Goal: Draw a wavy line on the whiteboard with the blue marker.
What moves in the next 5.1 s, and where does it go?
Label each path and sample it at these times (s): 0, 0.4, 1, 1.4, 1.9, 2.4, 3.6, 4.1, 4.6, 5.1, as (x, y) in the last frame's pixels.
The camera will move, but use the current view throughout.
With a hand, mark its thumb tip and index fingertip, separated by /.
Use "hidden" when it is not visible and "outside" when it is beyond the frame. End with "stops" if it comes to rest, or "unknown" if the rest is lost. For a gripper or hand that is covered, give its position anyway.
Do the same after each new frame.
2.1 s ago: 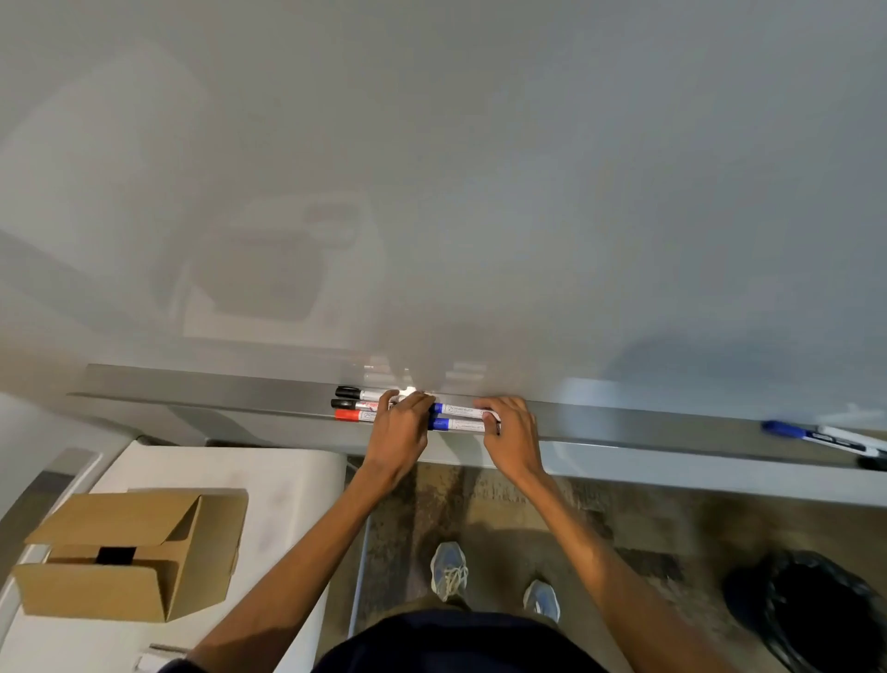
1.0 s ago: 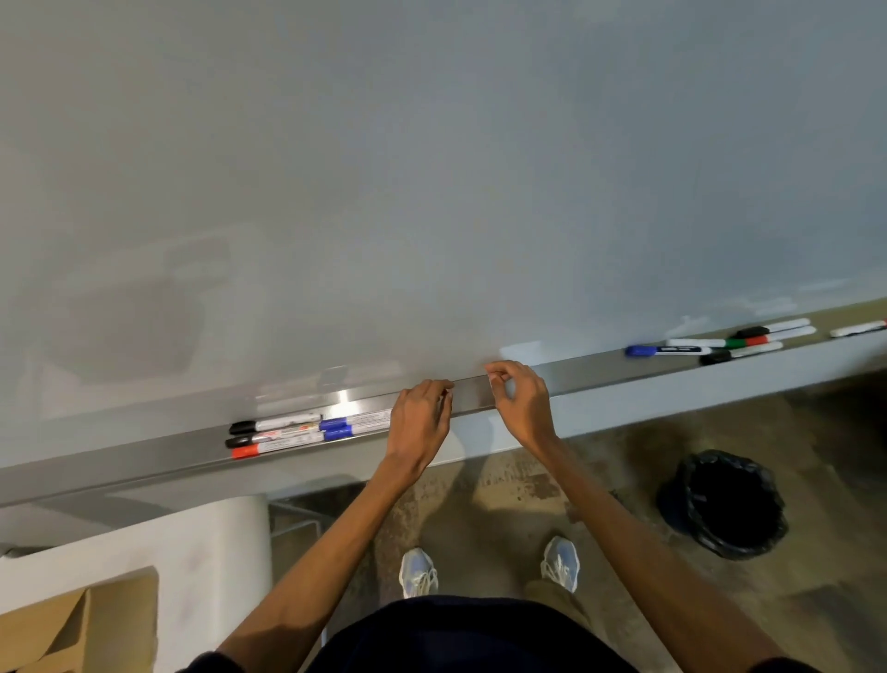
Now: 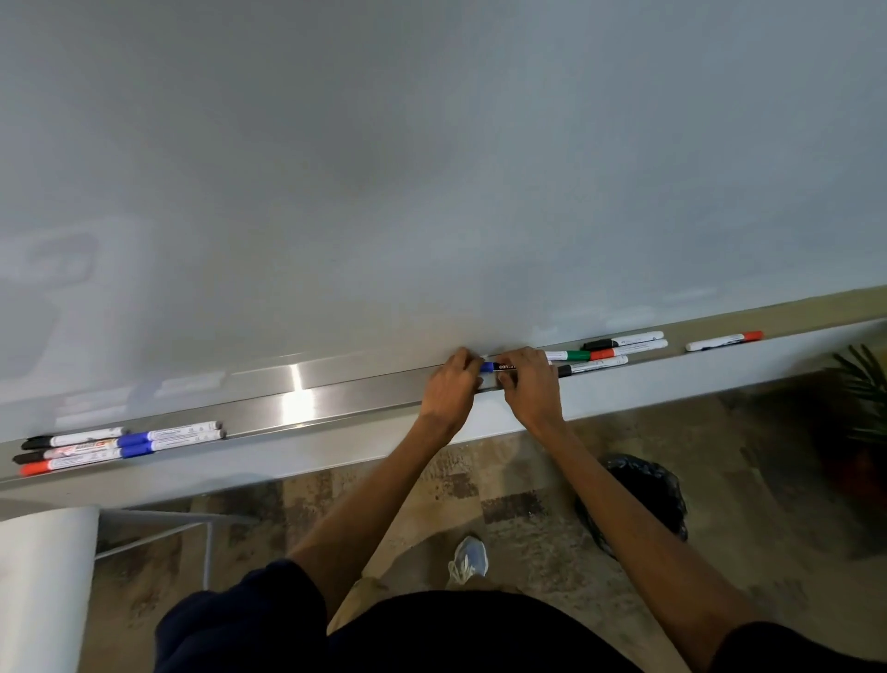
blue marker: (507, 368) (504, 373) (479, 383) (461, 383) (468, 376) (471, 334) hidden hidden outside hidden
blue marker cap: (488, 366) (480, 374) (456, 382) (444, 380) (450, 374) (396, 333) outside outside outside outside
left hand: (476, 378)/(478, 364) (466, 383)/(468, 372) (446, 383)/(446, 380) (423, 387)/(438, 378) (430, 380)/(443, 371) (396, 338)/(393, 325) unknown
right hand: (502, 375)/(499, 360) (492, 378)/(496, 366) (464, 388)/(460, 374) (447, 387)/(449, 369) (452, 379)/(464, 381) (439, 327)/(464, 348) unknown

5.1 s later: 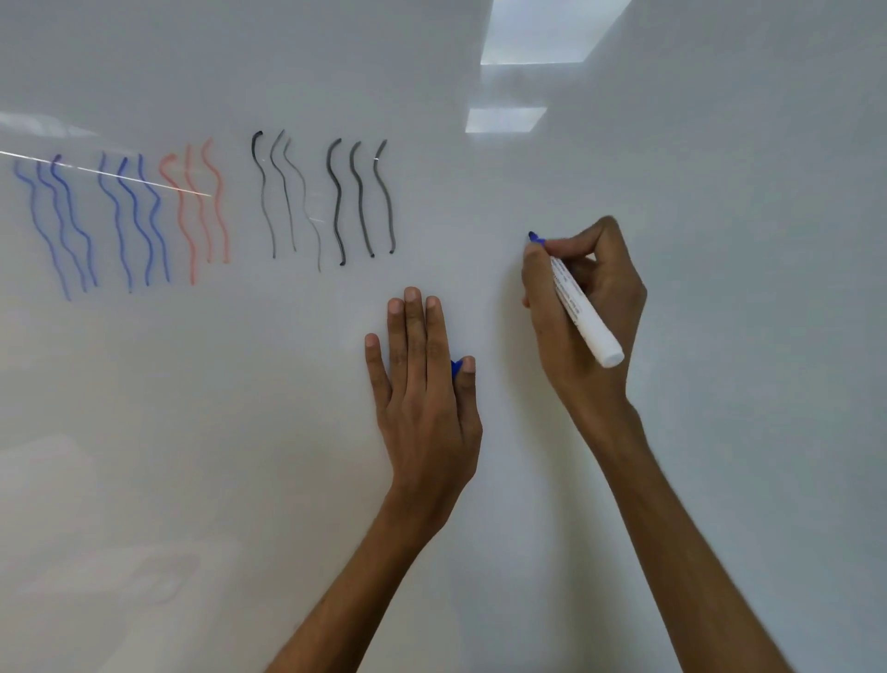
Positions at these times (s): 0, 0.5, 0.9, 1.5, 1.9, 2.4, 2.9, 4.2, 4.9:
blue marker: (578, 304) (578, 404) (590, 370) (571, 427) (568, 439) (522, 439) (495, 490) outside outside
blue marker cap: (456, 366) (456, 368) (456, 372) (439, 383) (441, 399) (398, 463) (421, 517) (515, 664) outside
left hand: (458, 353)/(417, 304) (452, 362)/(420, 303) (452, 363)/(419, 309) (447, 366)/(434, 340) (454, 386)/(441, 362) (416, 473)/(395, 448) (436, 530)/(430, 502) (527, 670)/(540, 645) outside
right hand: (539, 242)/(556, 260) (534, 347)/(549, 365) (549, 307)/(566, 327) (525, 366)/(543, 386) (507, 391)/(533, 385) (479, 434)/(466, 435) (462, 492)/(450, 491) (542, 634)/outside outside

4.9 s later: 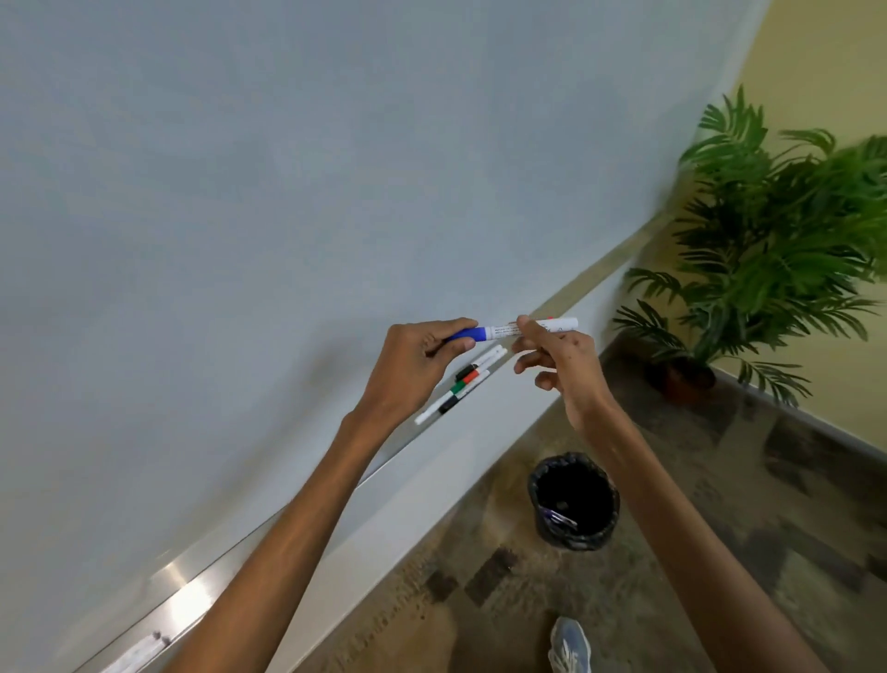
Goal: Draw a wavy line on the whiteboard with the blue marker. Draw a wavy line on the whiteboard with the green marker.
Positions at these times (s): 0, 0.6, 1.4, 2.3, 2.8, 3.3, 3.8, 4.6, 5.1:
blue marker: (513, 330) (617, 378) (559, 516) (559, 516) (559, 516) (559, 516) (559, 516) (559, 516) hidden
green marker: (439, 404) (439, 404) (439, 404) (439, 404) (438, 403) (432, 395) (427, 405) (413, 404) (307, 223)
blue marker cap: (468, 334) (589, 373) (547, 511) (547, 511) (547, 511) (547, 511) (547, 511) (547, 511) hidden
green marker cap: (457, 387) (457, 387) (457, 387) hidden hidden (438, 378) (410, 407) (382, 426) (217, 276)
left hand: (468, 341)/(474, 323) (591, 375)/(594, 366) (598, 394)/(600, 373) (501, 352)/(497, 352) (429, 405)/(426, 403) (424, 410)/(425, 413) (410, 407)/(398, 388) (367, 449)/(382, 429) (224, 289)/(232, 293)
right hand: (521, 319)/(509, 332) (626, 388)/(622, 376) (636, 405)/(626, 390) (534, 361)/(530, 360) (451, 390)/(447, 387) (439, 383)/(445, 385) (427, 405)/(413, 395) (409, 411)/(425, 410) (303, 216)/(289, 228)

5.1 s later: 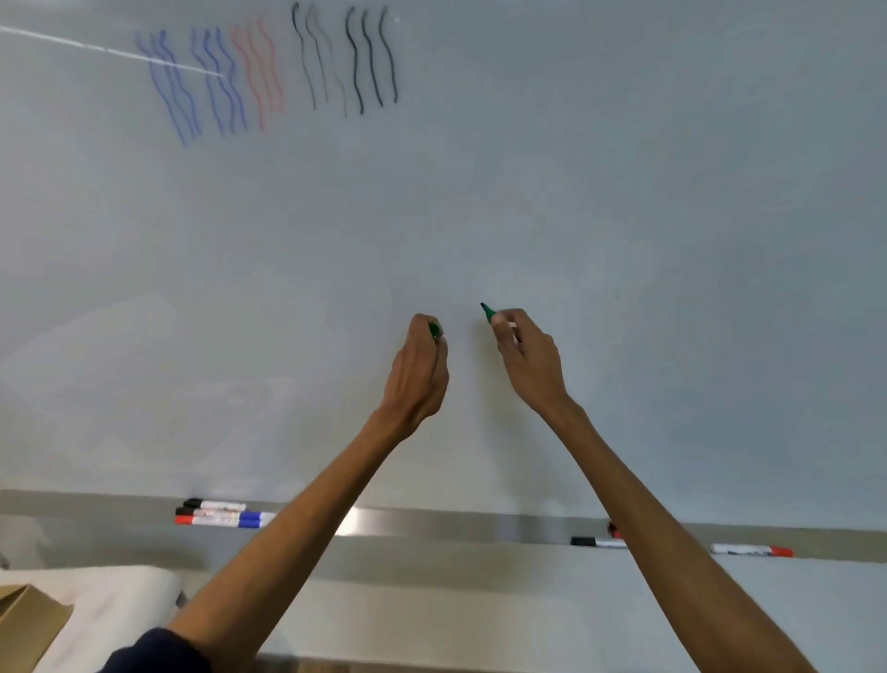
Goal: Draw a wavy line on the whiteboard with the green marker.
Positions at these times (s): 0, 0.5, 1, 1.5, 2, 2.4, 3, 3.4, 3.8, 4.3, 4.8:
green marker: (504, 322) (477, 201) (486, 148) (497, 199) (503, 150) (515, 176) (514, 242) (534, 224) (505, 266) (521, 307) (584, 366)
green marker cap: (435, 330) (419, 199) (425, 188) (428, 192) (429, 193) (430, 195) (434, 201) (431, 238) (439, 281) (457, 320) (522, 370)
left hand: (434, 339)/(436, 343) (420, 195)/(399, 159) (421, 178)/(393, 137) (422, 184)/(396, 139) (422, 186)/(396, 139) (423, 186)/(397, 140) (426, 190)/(399, 151) (421, 237)/(415, 210) (424, 281)/(423, 260) (423, 317)/(433, 315) (477, 374)/(488, 361)
right hand: (498, 316)/(493, 320) (485, 167)/(453, 161) (454, 99)/(444, 119) (458, 154)/(452, 171) (459, 111)/(476, 106) (474, 134)/(484, 143) (464, 200)/(479, 200) (484, 206)/(481, 213) (445, 255)/(446, 258) (438, 301)/(437, 307) (495, 356)/(493, 366)

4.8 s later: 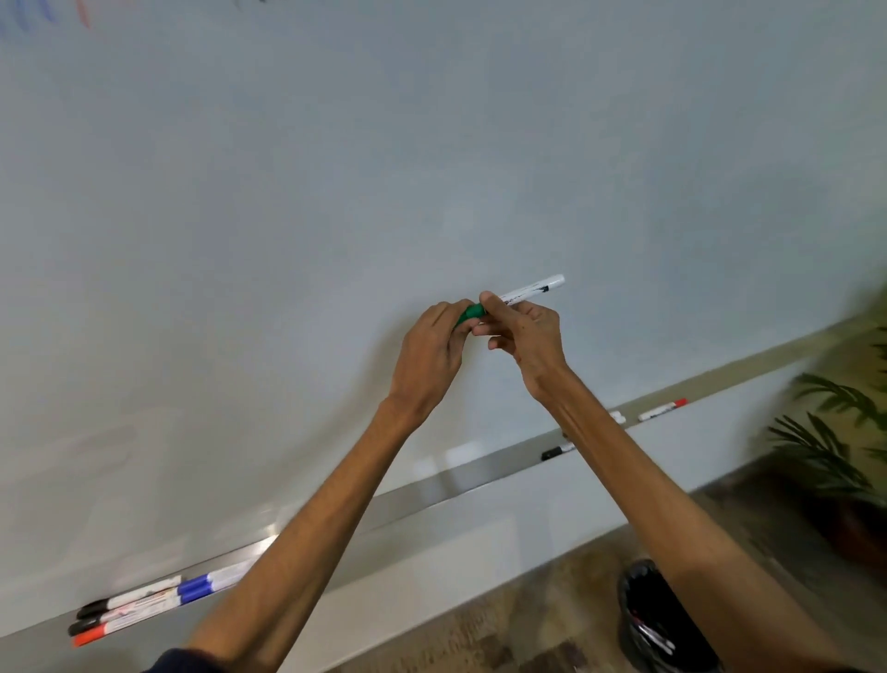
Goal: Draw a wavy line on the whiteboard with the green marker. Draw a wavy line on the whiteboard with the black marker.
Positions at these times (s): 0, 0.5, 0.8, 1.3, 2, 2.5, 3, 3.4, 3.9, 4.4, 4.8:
green marker: (514, 296) (572, 378) (608, 444) (663, 530) (657, 629) stops
black marker: (565, 448) (565, 448) (565, 448) (565, 448) (565, 448) (565, 448) (565, 448) (562, 451) (556, 442) (533, 435) (516, 427)
green marker cap: (471, 312) (550, 378) (605, 428) (659, 500) (672, 584) (672, 584) (672, 584) hidden hidden hidden hidden
black marker cap: (552, 454) (552, 454) (552, 454) (552, 454) (552, 454) (552, 454) (552, 452) (552, 451) (550, 441) (527, 430) (485, 427)
left hand: (463, 323)/(468, 307) (589, 367)/(591, 356) (655, 409)/(659, 398) (711, 462)/(715, 458) (714, 486)/(722, 481) (681, 432)/(685, 429) (583, 420)/(580, 410) (555, 453)/(548, 447) (546, 441)/(545, 437) (514, 437)/(523, 426) (473, 436)/(479, 424)
right hand: (483, 297)/(479, 309) (627, 348)/(619, 352) (693, 407)/(689, 403) (742, 474)/(731, 467) (750, 500)/(742, 491) (697, 436)/(690, 432) (603, 416)/(600, 414) (571, 443)/(562, 435) (557, 438)/(548, 432) (534, 428)/(534, 425) (512, 424)/(523, 426)

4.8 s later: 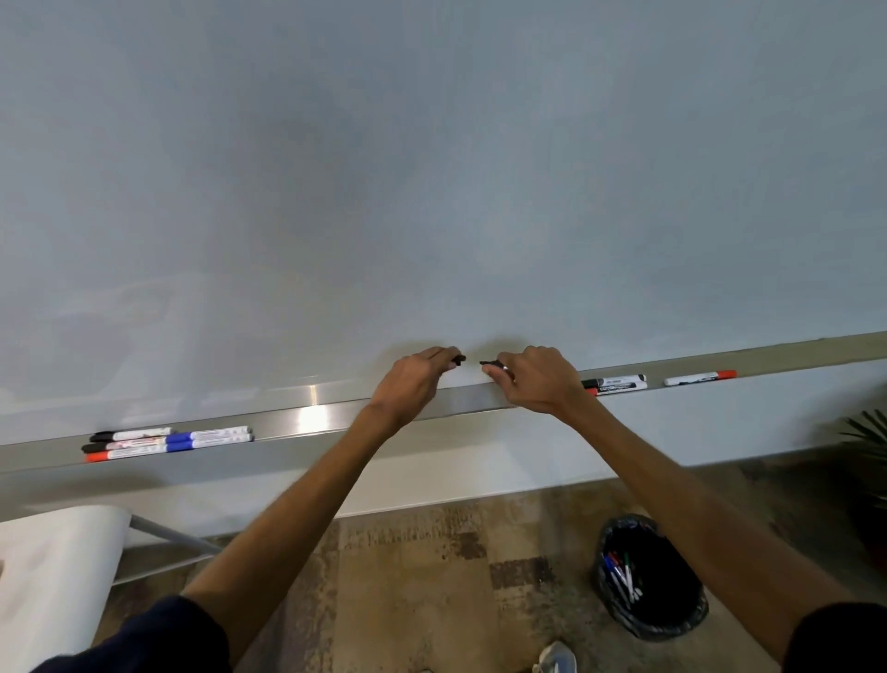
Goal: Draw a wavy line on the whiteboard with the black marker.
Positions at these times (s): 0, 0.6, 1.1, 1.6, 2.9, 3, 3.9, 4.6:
black marker: (502, 366) (415, 243) outside outside outside outside outside outside
black marker cap: (459, 359) (366, 249) outside outside outside outside outside outside
left hand: (442, 367)/(455, 355) (377, 250)/(366, 246) outside outside outside outside outside outside
right hand: (489, 364)/(508, 368) (429, 239)/(432, 224) (400, 1)/outside outside outside outside outside outside

